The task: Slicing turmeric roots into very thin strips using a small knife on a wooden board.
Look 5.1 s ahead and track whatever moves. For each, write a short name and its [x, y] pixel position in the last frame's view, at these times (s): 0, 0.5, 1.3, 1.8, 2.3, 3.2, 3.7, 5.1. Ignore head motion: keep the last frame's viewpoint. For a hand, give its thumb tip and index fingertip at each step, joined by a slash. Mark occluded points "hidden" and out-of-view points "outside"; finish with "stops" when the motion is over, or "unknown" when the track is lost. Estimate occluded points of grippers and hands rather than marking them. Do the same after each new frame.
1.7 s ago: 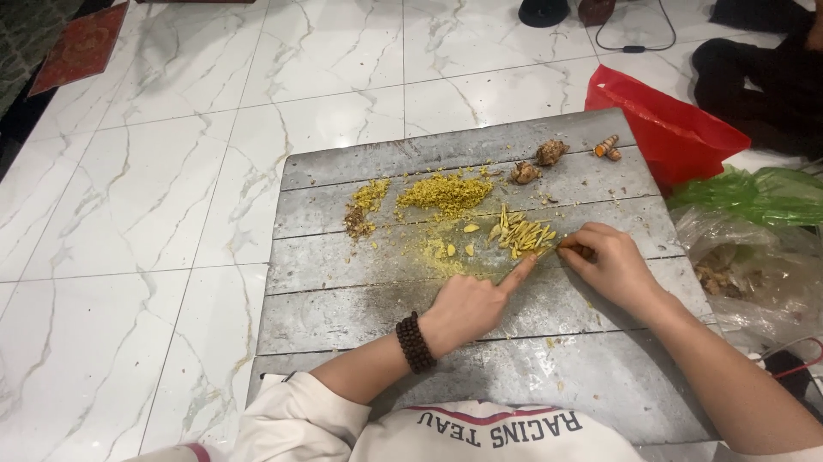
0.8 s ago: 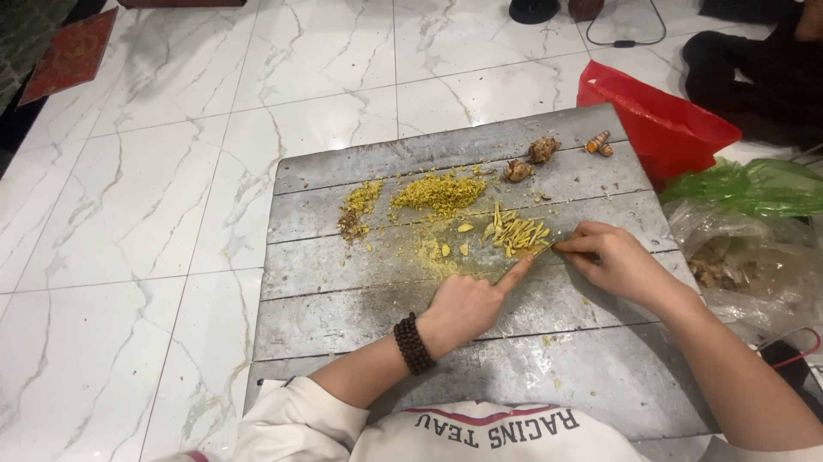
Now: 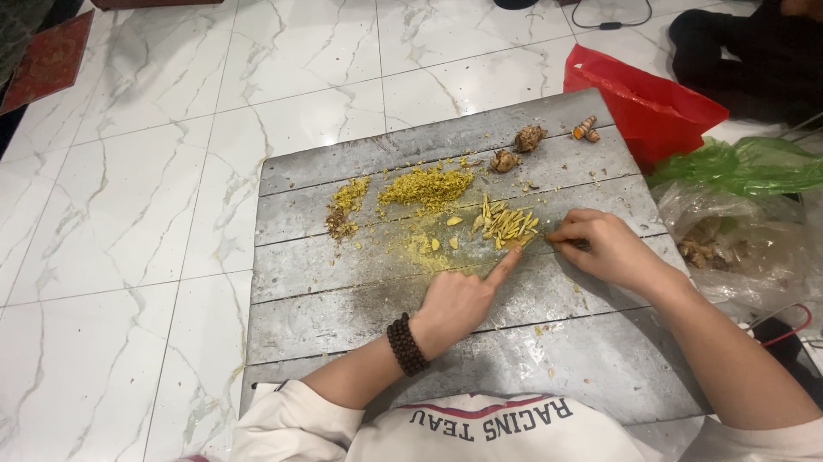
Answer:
left hand: [484, 282]/[513, 252] [485, 280]/[514, 250] [482, 281]/[520, 242] [490, 280]/[518, 235] [497, 279]/[521, 237] [494, 275]/[521, 234] [480, 273]/[513, 239] [479, 280]/[517, 244]
right hand: [563, 252]/[554, 243] [563, 252]/[554, 243] [563, 253]/[552, 242] [559, 250]/[547, 239] [563, 252]/[548, 242] [561, 254]/[547, 243] [548, 243]/[545, 239] [548, 255]/[544, 243]

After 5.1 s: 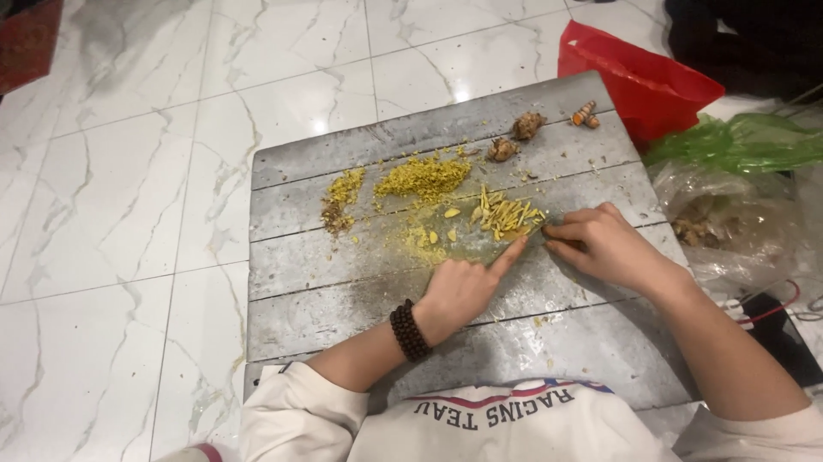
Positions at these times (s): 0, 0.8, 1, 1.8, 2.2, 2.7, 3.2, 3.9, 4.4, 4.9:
small knife: [529, 235] [529, 232] [531, 231] [526, 233] [504, 222] [508, 211] [507, 224] [504, 222] [512, 229] [512, 226]
left hand: [485, 276]/[522, 239] [486, 266]/[517, 237] [487, 274]/[520, 239] [488, 278]/[519, 241] [480, 267]/[501, 220] [479, 257]/[497, 213] [482, 260]/[502, 221] [481, 264]/[500, 224] [484, 265]/[500, 222] [488, 265]/[500, 222]
right hand: [552, 249]/[548, 237] [550, 251]/[546, 238] [550, 251]/[548, 240] [549, 248]/[547, 237] [535, 230]/[533, 219] [525, 222]/[528, 218] [551, 203]/[550, 195] [547, 220]/[540, 212] [660, 161]/[676, 141] [548, 229]/[538, 217]

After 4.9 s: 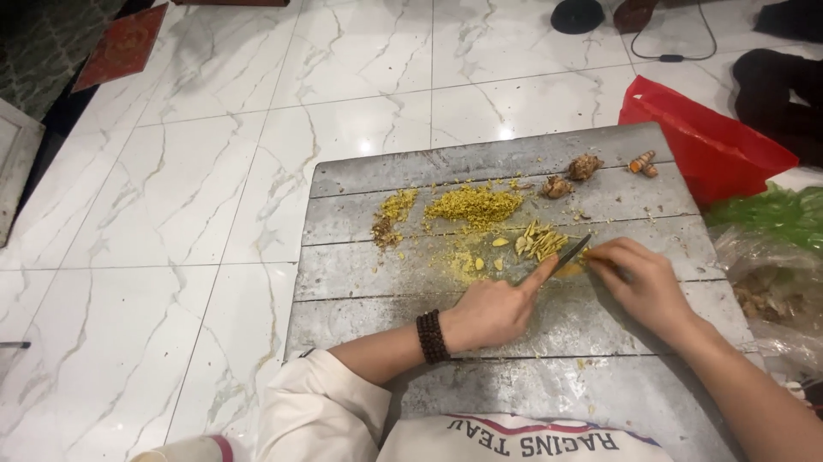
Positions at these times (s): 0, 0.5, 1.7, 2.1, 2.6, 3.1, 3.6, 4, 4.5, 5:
small knife: [561, 259] [565, 260] [567, 261] [570, 261] [574, 265] [574, 269] [574, 272] [567, 270] stops
small bunch of turmeric strips: [583, 257] [593, 255] [598, 256] [595, 268] [590, 266] stops
left hand: [531, 294]/[549, 254] [534, 298]/[557, 258] [537, 298]/[560, 260] [534, 290]/[554, 257] [533, 294]/[560, 262] [531, 297]/[563, 266] [527, 309]/[571, 271] [532, 297]/[561, 265] stops
right hand: [595, 269]/[586, 256] [600, 259]/[598, 255] [609, 272]/[609, 266] [605, 262]/[606, 254] [598, 270]/[600, 262] [598, 279]/[596, 268] [600, 284]/[593, 271] [599, 283]/[592, 267] [600, 282]/[594, 268] [599, 283]/[592, 277]

